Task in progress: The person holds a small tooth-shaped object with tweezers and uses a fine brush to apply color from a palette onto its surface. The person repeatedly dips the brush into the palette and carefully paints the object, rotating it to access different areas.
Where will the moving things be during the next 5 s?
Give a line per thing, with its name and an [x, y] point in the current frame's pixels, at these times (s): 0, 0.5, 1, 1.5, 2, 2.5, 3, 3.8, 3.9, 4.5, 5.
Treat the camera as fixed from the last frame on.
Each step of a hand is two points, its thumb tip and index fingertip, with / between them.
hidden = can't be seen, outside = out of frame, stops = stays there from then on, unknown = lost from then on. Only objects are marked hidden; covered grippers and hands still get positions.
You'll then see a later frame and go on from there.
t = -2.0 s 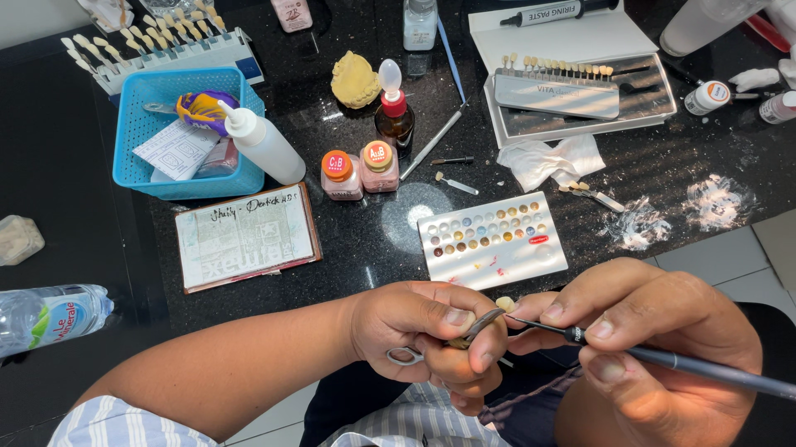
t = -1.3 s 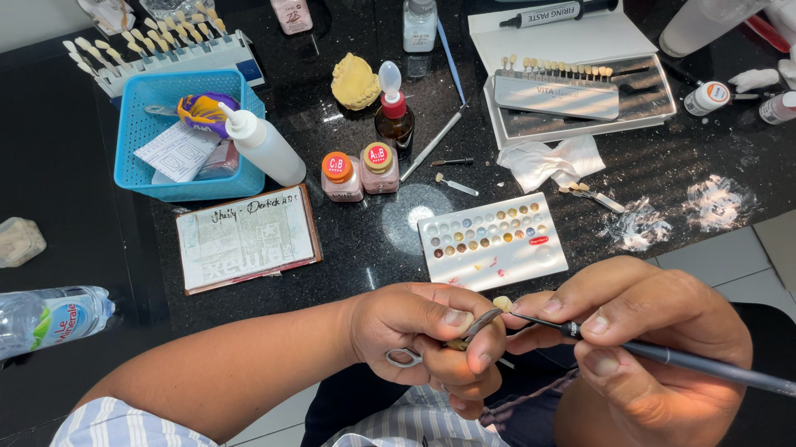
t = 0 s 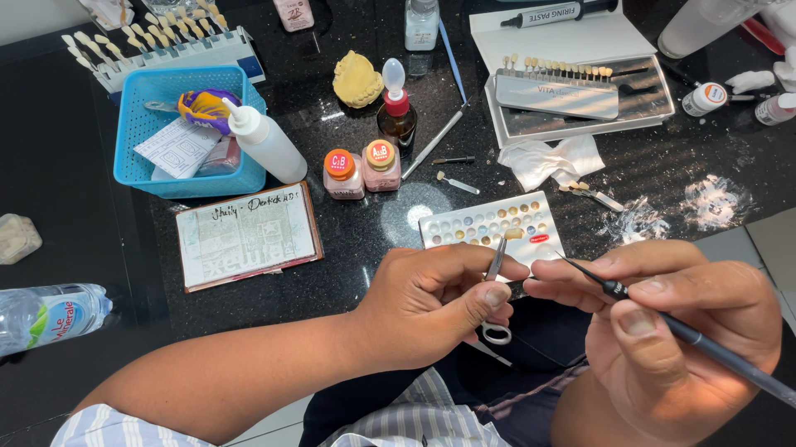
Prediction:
small ceramic tooth crown: [512, 233] [512, 232] [513, 232] [513, 234] [512, 238] [528, 243] [527, 247] [532, 256] stops
fine brush with dark handle: [690, 335] [588, 344] [579, 345] [584, 345] [597, 345] [642, 332] [534, 282] [537, 271] [531, 278] [535, 270] [534, 279]
left hand: [501, 292]/[521, 275] [495, 277]/[509, 243] [492, 279]/[504, 247] [495, 277]/[504, 247] [495, 281]/[504, 250] [487, 291]/[525, 287] [491, 288]/[510, 293] [496, 297]/[514, 303] stops
right hand: [633, 298]/[647, 277] [531, 283]/[562, 283] [525, 285]/[553, 282] [526, 290]/[556, 284] [538, 296]/[568, 287] [562, 286]/[569, 274] [527, 276]/[537, 254] [528, 260]/[541, 245] [525, 266]/[535, 253] [523, 260]/[538, 247] [525, 268]/[537, 252]

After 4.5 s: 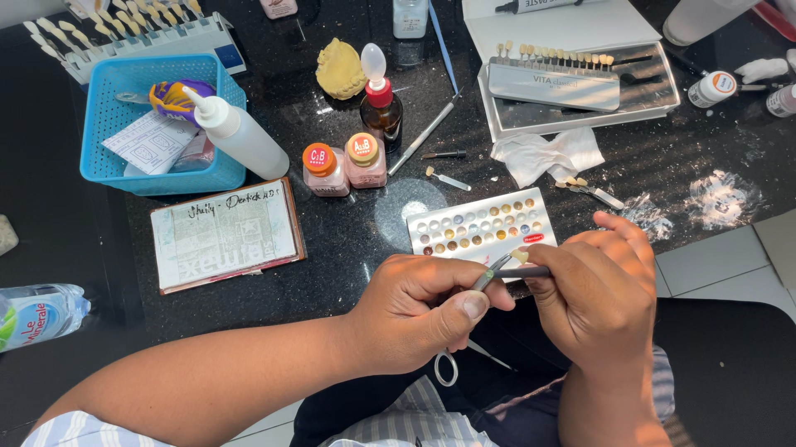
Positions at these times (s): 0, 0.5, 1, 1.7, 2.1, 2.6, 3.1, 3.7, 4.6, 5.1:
small ceramic tooth crown: [520, 256] [525, 259] [524, 260] [514, 260] [515, 261] [514, 259] [513, 258] [513, 258] [497, 256] [503, 272]
fine brush with dark handle: [529, 272] [527, 282] [527, 285] [714, 350] [660, 373] [631, 378] [618, 380] [612, 382] [660, 399] [625, 398]
left hand: [482, 302]/[502, 308] [484, 306]/[505, 303] [483, 304]/[509, 297] [489, 304]/[509, 279] [488, 307]/[508, 274] [490, 307]/[507, 271] [488, 307]/[505, 268] [485, 305]/[507, 267] [462, 298]/[497, 306] [478, 289]/[502, 291]
right hand: [516, 262]/[532, 247] [517, 270]/[531, 253] [514, 269]/[527, 254] [703, 354]/[665, 314] [614, 323]/[632, 305] [584, 335]/[616, 311] [580, 336]/[605, 318] [571, 337]/[595, 317] [595, 344]/[626, 321] [571, 353]/[604, 340]

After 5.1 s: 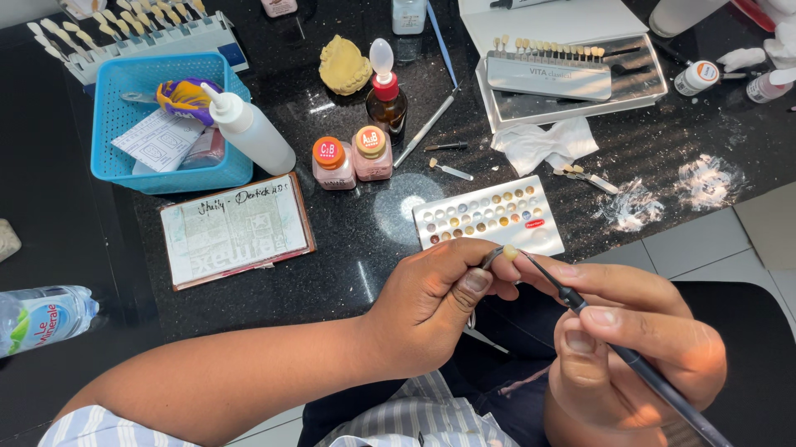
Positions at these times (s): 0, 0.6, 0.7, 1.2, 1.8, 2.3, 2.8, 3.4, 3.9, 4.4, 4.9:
small ceramic tooth crown: [510, 252] [508, 253] [508, 252] [512, 251] [511, 250] [510, 251] [505, 249] [489, 239] [490, 240] [492, 245] [495, 245]
fine brush with dark handle: [631, 358] [611, 366] [613, 367] [604, 364] [606, 357] [609, 362] [619, 366] [577, 356] [577, 357] [581, 360] [587, 362]
left hand: [488, 269]/[509, 271] [488, 273]/[509, 272] [488, 272]/[509, 271] [486, 268]/[508, 261] [487, 269]/[508, 262] [489, 270]/[513, 271] [486, 270]/[511, 275] [478, 274]/[512, 282] [480, 274]/[513, 285] [482, 273]/[514, 286] [483, 277]/[516, 291]
right hand: [579, 321]/[609, 307] [555, 333]/[577, 322] [564, 328]/[588, 320] [548, 330]/[579, 316] [557, 324]/[582, 309] [565, 332]/[581, 320] [567, 332]/[586, 320] [525, 325]/[554, 312] [524, 325]/[552, 312] [523, 330]/[549, 317] [522, 336]/[548, 321]

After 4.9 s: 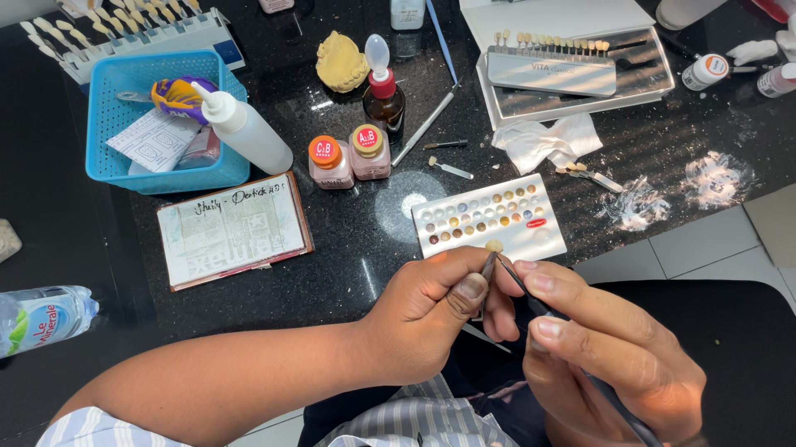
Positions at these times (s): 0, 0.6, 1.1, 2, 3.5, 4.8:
small ceramic tooth crown: [494, 246] [506, 258] [535, 300] [533, 295] [533, 298] [467, 251]
metal ring-handled tweezers: [484, 274] [486, 300] [507, 314] [506, 310] [507, 311] [466, 271]
fine brush with dark handle: [587, 370] [612, 377] [700, 375] [697, 368] [698, 353] [667, 261]
left hand: [481, 279]/[516, 293] [489, 286]/[520, 308] [504, 317]/[537, 326] [501, 311]/[534, 324] [500, 315]/[533, 325] [464, 279]/[490, 266]
right hand: [520, 342]/[547, 327] [555, 329]/[586, 328] [618, 344]/[585, 301] [662, 374]/[656, 338] [667, 349]/[655, 323] [604, 261]/[630, 245]

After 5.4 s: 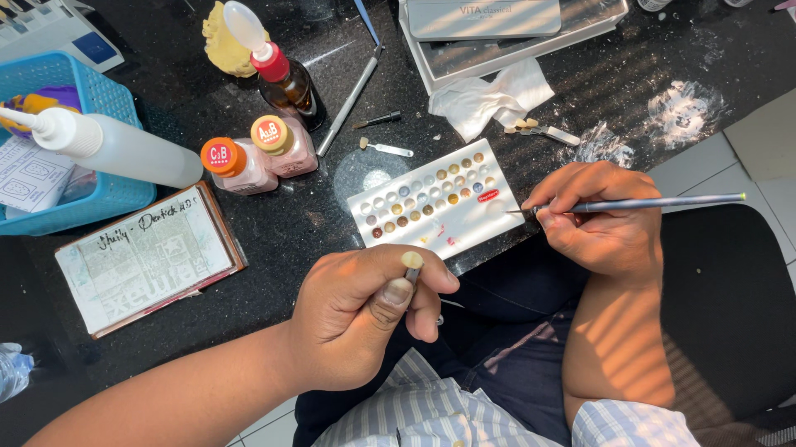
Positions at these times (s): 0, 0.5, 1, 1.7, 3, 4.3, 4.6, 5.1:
small ceramic tooth crown: [412, 260] [419, 260] [425, 264] [433, 257] [476, 303] [484, 300] [485, 303] [469, 263]
metal ring-handled tweezers: [410, 278] [414, 278] [419, 282] [424, 277] [452, 321] [457, 319] [460, 321] [446, 330]
fine brush with dark handle: [628, 204] [627, 205] [622, 209] [640, 210] [648, 384] [656, 378] [662, 368] [602, 400]
left hand: [406, 284]/[437, 270] [413, 281]/[445, 281] [419, 283]/[451, 286] [421, 277]/[458, 285] [444, 323]/[485, 340] [450, 322]/[490, 333] [452, 324]/[490, 339] [445, 310]/[494, 327]
right hand: [542, 217]/[560, 207] [542, 207]/[560, 203] [538, 209]/[559, 207] [565, 217]/[587, 201] [554, 354]/[601, 335] [559, 348]/[601, 327] [579, 350]/[609, 334] [524, 353]/[581, 349]

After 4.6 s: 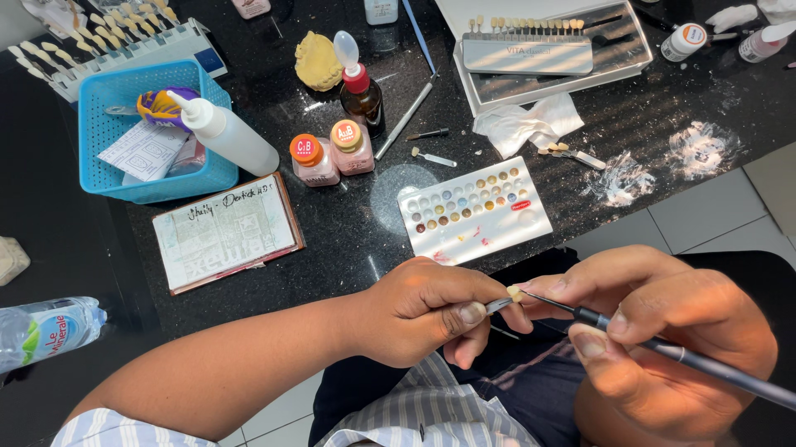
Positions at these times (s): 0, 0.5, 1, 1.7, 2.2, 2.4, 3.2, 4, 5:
small ceramic tooth crown: [515, 293] [503, 257] [502, 248] [503, 251] [506, 263] [506, 266] [489, 261] [476, 265] [464, 201]
metal ring-handled tweezers: [491, 307] [479, 314] [479, 308] [480, 309] [476, 322] [474, 322] [445, 340] [434, 341] [453, 253]
fine brush with dark handle: [669, 350] [615, 369] [591, 356] [600, 358] [618, 364] [608, 368] [610, 363] [578, 366] [667, 193]
left hand: [485, 307]/[517, 325] [479, 295]/[521, 316] [479, 284]/[522, 305] [479, 285]/[519, 308] [478, 299]/[508, 338] [476, 301]/[508, 340] [445, 302]/[465, 339] [438, 306]/[443, 346] [449, 246]/[488, 252]
right hand: [597, 335]/[624, 320] [549, 330]/[599, 324] [525, 312]/[571, 317] [521, 315]/[550, 336] [544, 334]/[590, 327] [536, 324]/[586, 319] [545, 329]/[594, 318] [524, 339]/[576, 322] [612, 170]/[624, 160]

